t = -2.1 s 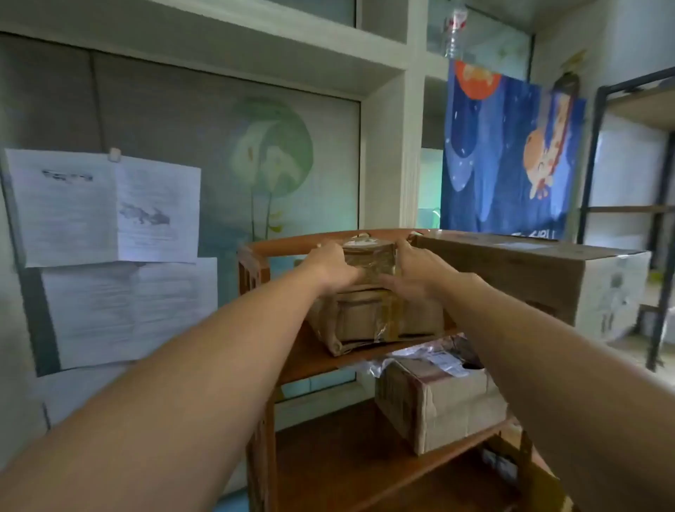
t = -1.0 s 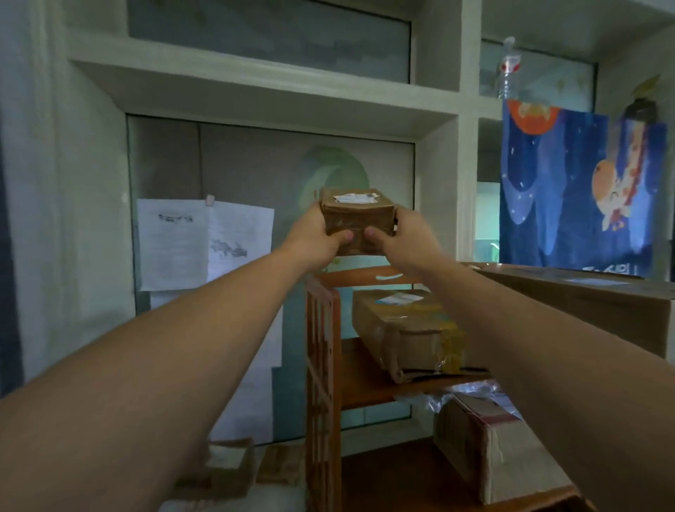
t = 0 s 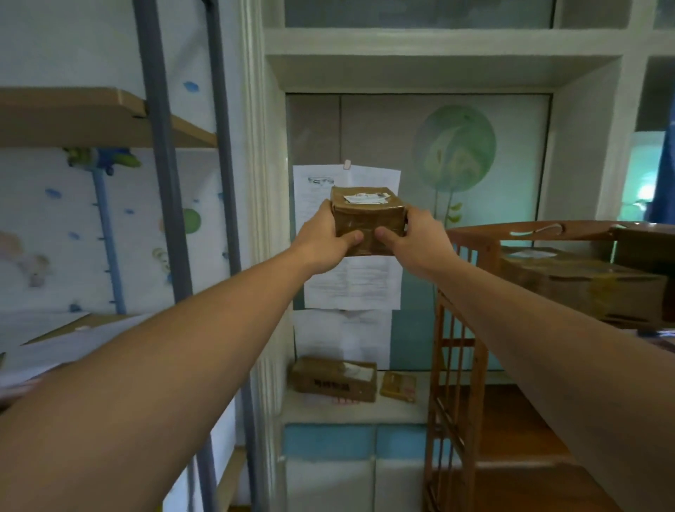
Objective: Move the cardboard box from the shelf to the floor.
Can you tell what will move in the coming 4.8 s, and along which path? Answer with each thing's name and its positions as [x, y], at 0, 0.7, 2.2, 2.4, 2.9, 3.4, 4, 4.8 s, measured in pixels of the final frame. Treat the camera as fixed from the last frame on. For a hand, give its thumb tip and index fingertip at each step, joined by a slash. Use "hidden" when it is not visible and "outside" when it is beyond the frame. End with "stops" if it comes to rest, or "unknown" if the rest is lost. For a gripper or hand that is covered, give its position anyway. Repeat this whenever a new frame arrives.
small cardboard box with torn white label: [367, 219] [254, 264] outside outside outside outside outside outside
left hand: [364, 232]/[350, 201] [248, 282]/[232, 243] outside outside outside outside outside outside
right hand: [376, 228]/[386, 212] [268, 275]/[278, 245] outside outside outside outside outside outside

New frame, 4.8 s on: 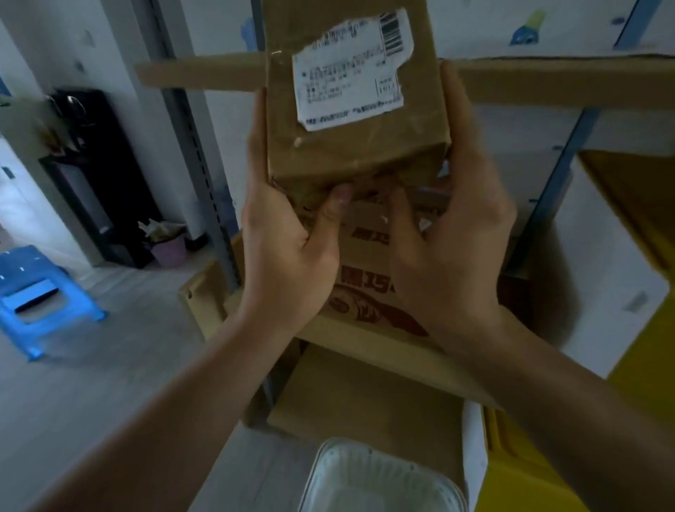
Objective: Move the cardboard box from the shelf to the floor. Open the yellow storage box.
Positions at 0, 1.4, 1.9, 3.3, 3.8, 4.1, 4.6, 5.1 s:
small cardboard box with torn white label: [354, 95] [388, 435] [406, 412] [392, 408] [386, 409] stops
left hand: [338, 176]/[278, 134] outside/[337, 486] [392, 469]/[368, 431] [378, 423]/[380, 415] [374, 429]/[374, 403] [379, 449]/[379, 423] [386, 494]/[388, 464] [442, 508]/[449, 478]
right hand: [395, 177]/[453, 97] outside/[437, 506] [407, 478]/[433, 455] [401, 434]/[399, 429] [391, 438]/[399, 414] [393, 468]/[399, 428] outside/[417, 474] outside/[478, 487]

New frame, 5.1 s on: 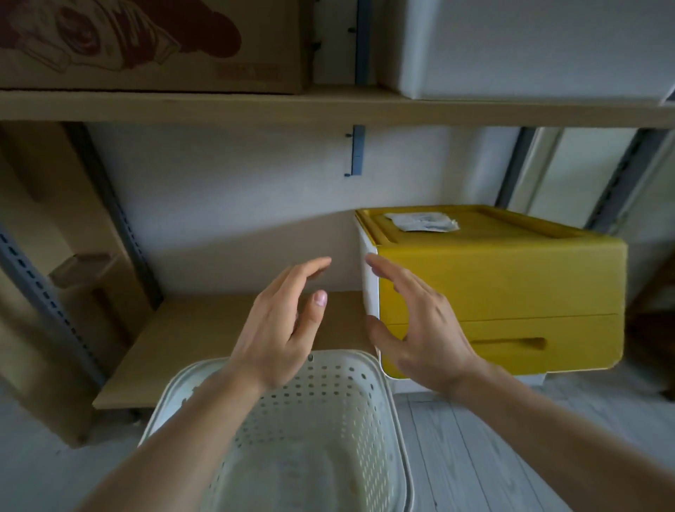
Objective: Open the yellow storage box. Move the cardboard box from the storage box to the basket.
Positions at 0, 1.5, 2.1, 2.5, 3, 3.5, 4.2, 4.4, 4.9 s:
yellow storage box lid: [501, 311] [500, 314] [518, 250] [513, 228] [500, 219] [488, 222] stops
left hand: [322, 289]/[328, 258] [383, 290]/[394, 271] [383, 304]/[389, 282] [382, 305]/[379, 295] [384, 306]/[374, 279] [377, 295]/[392, 284] [490, 325]/[489, 294] [493, 314]/[470, 281] [519, 322]/[470, 267]
right hand: [366, 321]/[369, 254] [476, 345]/[449, 287] [508, 252]/[496, 222] [497, 232]/[492, 205] [482, 221]/[476, 184] [503, 266]/[502, 214] [542, 306]/[555, 267] [535, 292]/[553, 266] [531, 290]/[532, 278]

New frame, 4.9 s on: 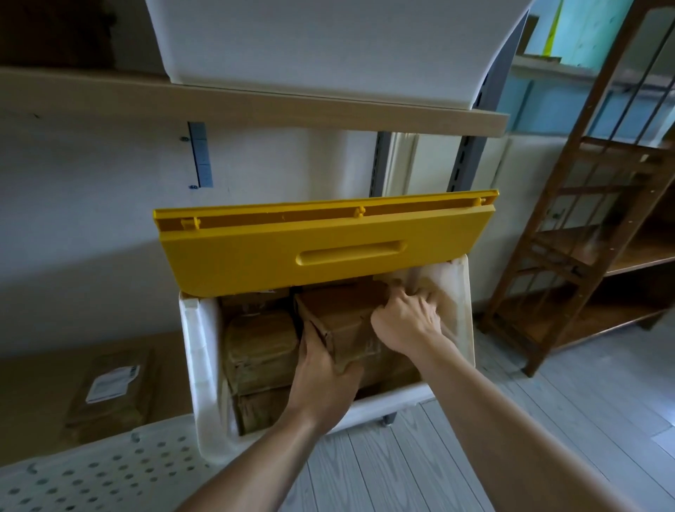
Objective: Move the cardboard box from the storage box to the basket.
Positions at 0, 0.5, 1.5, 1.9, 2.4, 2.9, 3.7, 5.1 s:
creased cardboard box with white and blue label: [353, 325] [364, 330] [269, 398] outside outside outside outside outside
left hand: [368, 355]/[319, 294] [367, 345]/[333, 288] [189, 484]/[182, 378] outside outside outside outside outside
right hand: [386, 311]/[390, 295] [405, 315]/[390, 287] [369, 347]/[396, 315] [135, 405]/[171, 333] [92, 371]/[7, 307] [40, 349]/[37, 342] [34, 397]/[19, 311] outside

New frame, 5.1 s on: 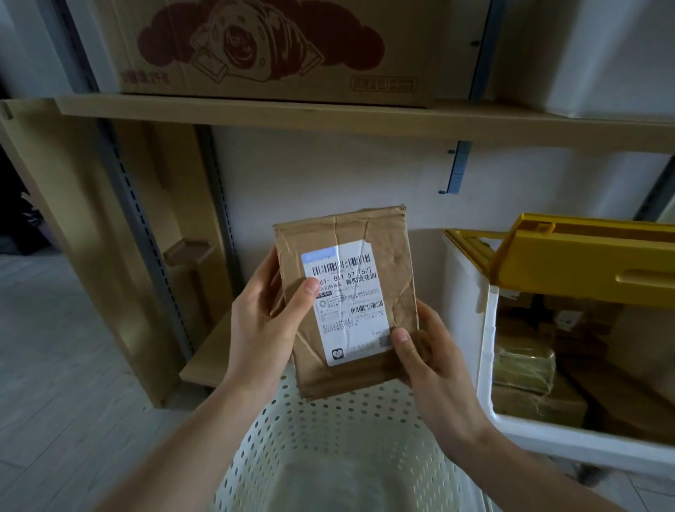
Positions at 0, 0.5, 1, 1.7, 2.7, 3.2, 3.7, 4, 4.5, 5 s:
creased cardboard box with white and blue label: [348, 302] [363, 298] [378, 295] [385, 299] [378, 305] [373, 305] [336, 368] [326, 405] [302, 461] [291, 461]
left hand: [319, 281]/[303, 250] [324, 292]/[307, 260] [332, 297]/[315, 249] [338, 297]/[322, 254] [325, 295]/[321, 258] [342, 307]/[322, 258] [326, 366]/[307, 312] [327, 398]/[306, 339] [333, 470]/[302, 407] [317, 488]/[291, 420]
right hand: [395, 333]/[396, 298] [412, 306]/[417, 258] [430, 299]/[442, 245] [440, 304]/[450, 251] [441, 301]/[431, 270] [432, 300]/[396, 297] [384, 374]/[384, 387] [368, 386]/[377, 395] [322, 412]/[321, 426] [315, 451]/[320, 444]

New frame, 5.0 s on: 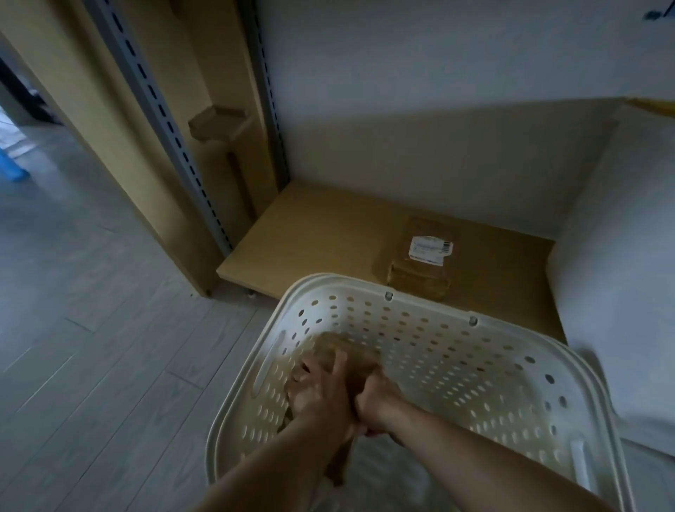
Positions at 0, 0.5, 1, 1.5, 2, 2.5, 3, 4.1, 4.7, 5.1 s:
creased cardboard box with white and blue label: [335, 391] [343, 394] [350, 406] stops
left hand: [364, 426]/[338, 346] [356, 429]/[341, 358] [337, 405]/[337, 355] [422, 327]/[440, 257] outside outside outside unknown
right hand: [364, 384]/[369, 373] [350, 411]/[370, 378] [402, 413]/[398, 372] [494, 400]/[478, 289] outside outside outside unknown

